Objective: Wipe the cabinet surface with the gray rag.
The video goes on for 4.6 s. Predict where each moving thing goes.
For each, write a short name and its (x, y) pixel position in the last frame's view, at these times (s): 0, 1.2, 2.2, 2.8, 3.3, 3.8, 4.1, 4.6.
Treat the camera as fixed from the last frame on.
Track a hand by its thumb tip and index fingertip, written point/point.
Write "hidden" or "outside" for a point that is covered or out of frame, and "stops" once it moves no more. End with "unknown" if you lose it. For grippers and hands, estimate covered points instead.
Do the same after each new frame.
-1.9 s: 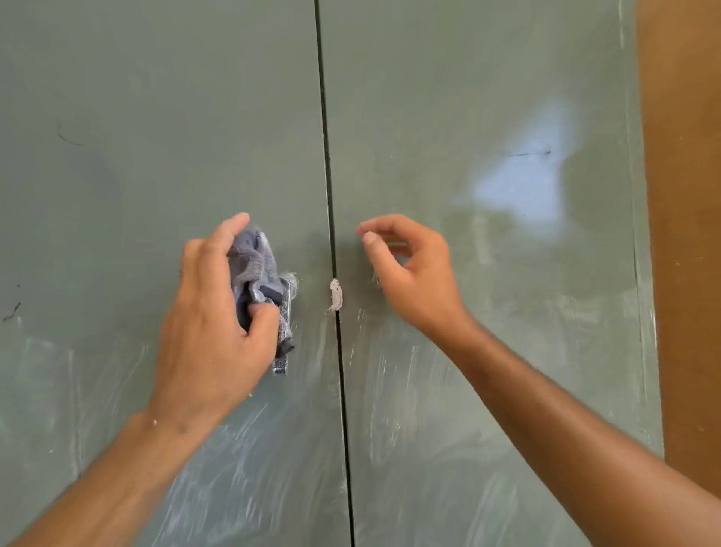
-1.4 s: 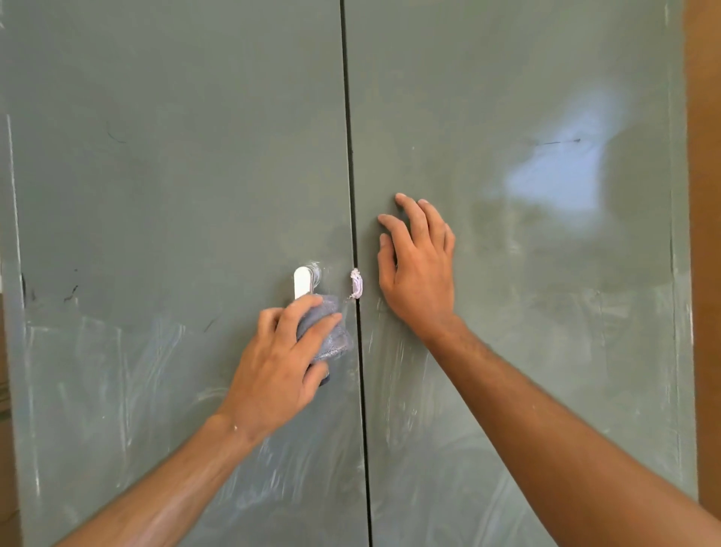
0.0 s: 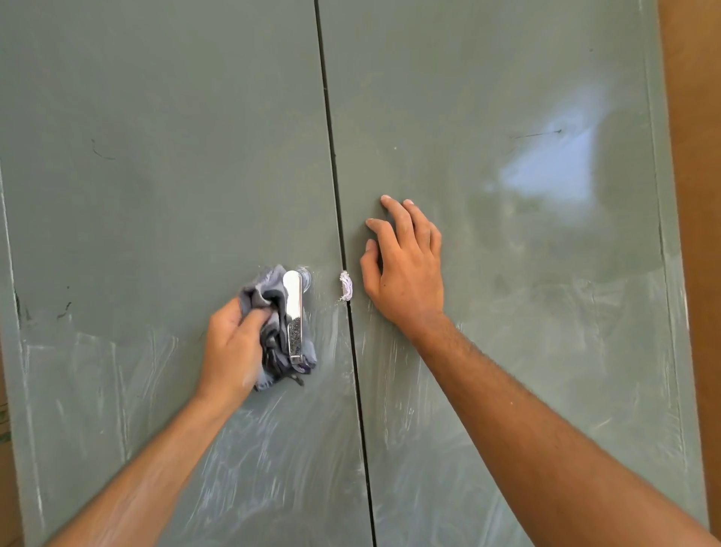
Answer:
two-sided gray and purple rag: (274, 325) (331, 278) (321, 311) (327, 299) (324, 310) (373, 332) (393, 354) (418, 382)
left hand: (267, 307)/(279, 304) (291, 271)/(330, 271) (276, 244)/(281, 236) (269, 244)/(281, 235) (267, 244)/(281, 236) (364, 324)/(344, 321) (358, 350)/(376, 343) (372, 362)/(400, 354)
right hand: (377, 244)/(377, 228) (317, 284)/(311, 249) (311, 307)/(312, 298) (322, 289)/(321, 273) (318, 303)/(310, 300) (375, 304)/(354, 285) (412, 327)/(405, 318) (458, 346)/(452, 348)

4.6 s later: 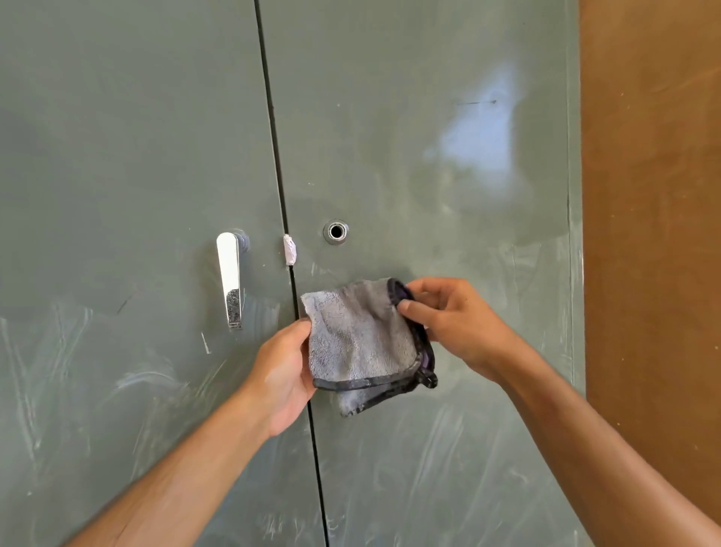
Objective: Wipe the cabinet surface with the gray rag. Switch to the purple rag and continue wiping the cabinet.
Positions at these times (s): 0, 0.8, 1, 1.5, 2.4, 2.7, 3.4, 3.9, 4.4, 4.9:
two-sided gray and purple rag: (363, 342) (440, 378) (420, 375) (454, 431) (424, 425) (479, 383) (447, 326) (444, 349) (450, 317) (473, 347)
left hand: (317, 326)/(345, 317) (398, 364)/(406, 363) (344, 333)/(364, 340) (416, 452)/(430, 393) (413, 356)/(405, 341) (407, 331)/(401, 340) (369, 265)/(358, 250) (375, 344)/(389, 299) (372, 281)/(351, 269) (443, 272)/(436, 270)
right hand: (400, 306)/(394, 308) (420, 301)/(423, 313) (440, 304)/(445, 335) (420, 335)/(425, 356) (484, 332)/(487, 333) (509, 275)/(504, 282) (537, 241)/(545, 257) (546, 321)/(517, 296) (536, 245)/(534, 262) (461, 260)/(482, 273)

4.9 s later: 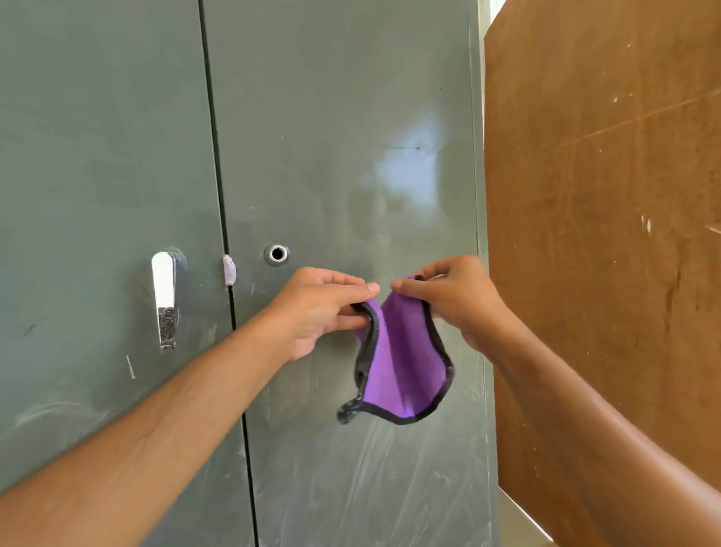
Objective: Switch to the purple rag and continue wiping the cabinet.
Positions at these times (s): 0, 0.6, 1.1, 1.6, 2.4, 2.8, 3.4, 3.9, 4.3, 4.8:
two-sided gray and purple rag: (400, 359) (414, 342) (433, 276) (474, 240) (391, 286) (350, 296) (267, 292) (258, 281) (224, 290) (202, 351)
left hand: (375, 293)/(369, 290) (392, 321)/(395, 320) (432, 252)/(440, 260) (387, 245)/(389, 216) (325, 243)/(341, 230) (249, 262)/(246, 247) (214, 263)/(221, 240) (191, 261)/(203, 241) (169, 257)/(191, 249) (179, 270)/(194, 259)
right hand: (389, 283)/(407, 293) (421, 274)/(413, 264) (434, 295)/(444, 254) (480, 269)/(471, 234) (387, 300)/(391, 276) (344, 303)/(344, 286) (254, 299)/(260, 292) (251, 285)/(262, 287) (223, 293)/(222, 275) (191, 355)/(200, 354)

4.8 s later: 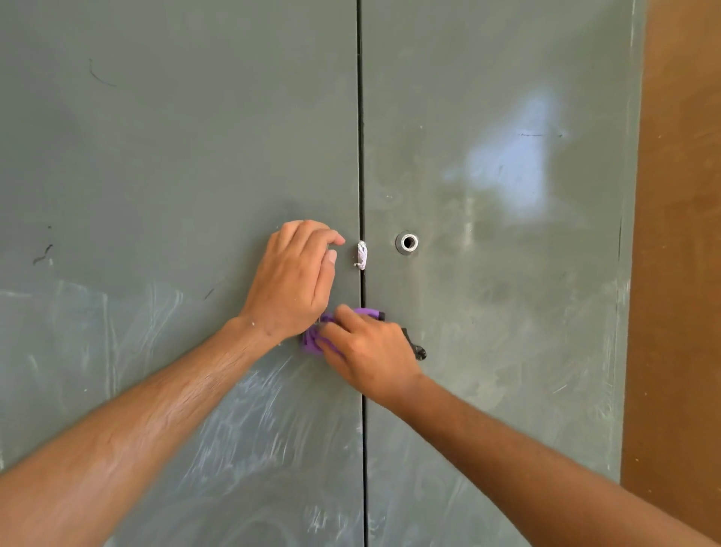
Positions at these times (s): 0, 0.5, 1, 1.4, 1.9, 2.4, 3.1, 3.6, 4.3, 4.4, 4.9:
two-sided gray and purple rag: (335, 329) (355, 303) (303, 283) (315, 283) (304, 281) (303, 331) (298, 226) (268, 284) (239, 323) (197, 318) (84, 256)
left hand: (326, 252)/(336, 242) (317, 285)/(318, 237) (235, 296)/(251, 259) (264, 290)/(264, 309) (294, 265)/(297, 242) (297, 306)/(306, 271) (291, 234)/(301, 200) (266, 286)/(270, 252) (244, 340)/(253, 300) (193, 322)/(209, 284) (85, 267)/(85, 220)
right hand: (327, 332)/(332, 332) (353, 295)/(344, 291) (293, 280)/(296, 283) (291, 301)/(297, 303) (331, 251)/(320, 232) (306, 243)/(314, 222) (308, 255)/(323, 213) (315, 258)/(329, 215) (301, 247)/(327, 217) stops

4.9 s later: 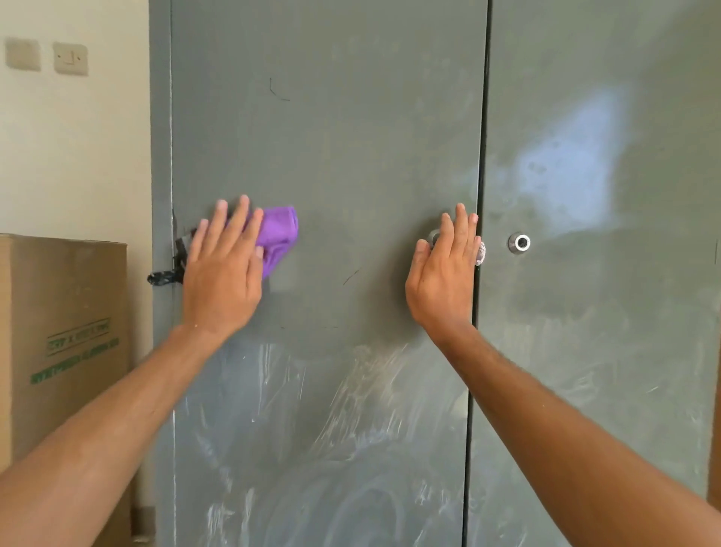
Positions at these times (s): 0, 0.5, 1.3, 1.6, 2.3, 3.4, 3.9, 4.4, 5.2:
two-sided gray and purple rag: (254, 242) (217, 256) (228, 304) (247, 342) (342, 383) (413, 370) (411, 345) (443, 368) (529, 309)
left hand: (256, 251)/(255, 212) (218, 266)/(209, 229) (232, 313)/(227, 273) (249, 345)/(249, 308) (337, 384)/(349, 350) (415, 373)/(432, 346) (421, 347)/(428, 317) (441, 355)/(438, 339) (482, 268)/(490, 243)
right hand: (428, 243)/(447, 221) (426, 243)/(446, 222) (424, 246)/(441, 223) (426, 245)/(442, 222) (425, 245)/(444, 221) (427, 253)/(443, 220) (440, 263)/(448, 221) (431, 277)/(452, 234) (536, 291)/(532, 295)

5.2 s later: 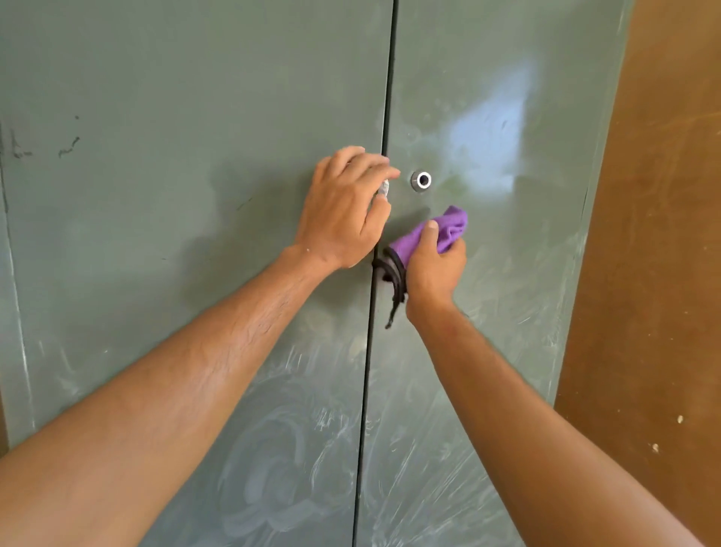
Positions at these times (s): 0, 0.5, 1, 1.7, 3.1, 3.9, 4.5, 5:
two-sided gray and purple rag: (424, 244) (405, 292) (386, 252) (471, 247) (479, 280) (529, 255) (530, 241) (567, 265)
left hand: (376, 197)/(388, 174) (374, 201)/(367, 184) (365, 195)/(376, 183) (365, 198)/(370, 192) (381, 206)/(365, 174) (444, 220)/(433, 175) (453, 230)/(448, 180) (455, 236)/(455, 186)
right hand: (430, 225)/(427, 231) (416, 307)/(408, 286) (375, 254)/(379, 240) (467, 253)/(472, 260) (482, 297)/(485, 272) (530, 270)/(534, 245) (529, 251)/(534, 231) (565, 275)/(566, 259)

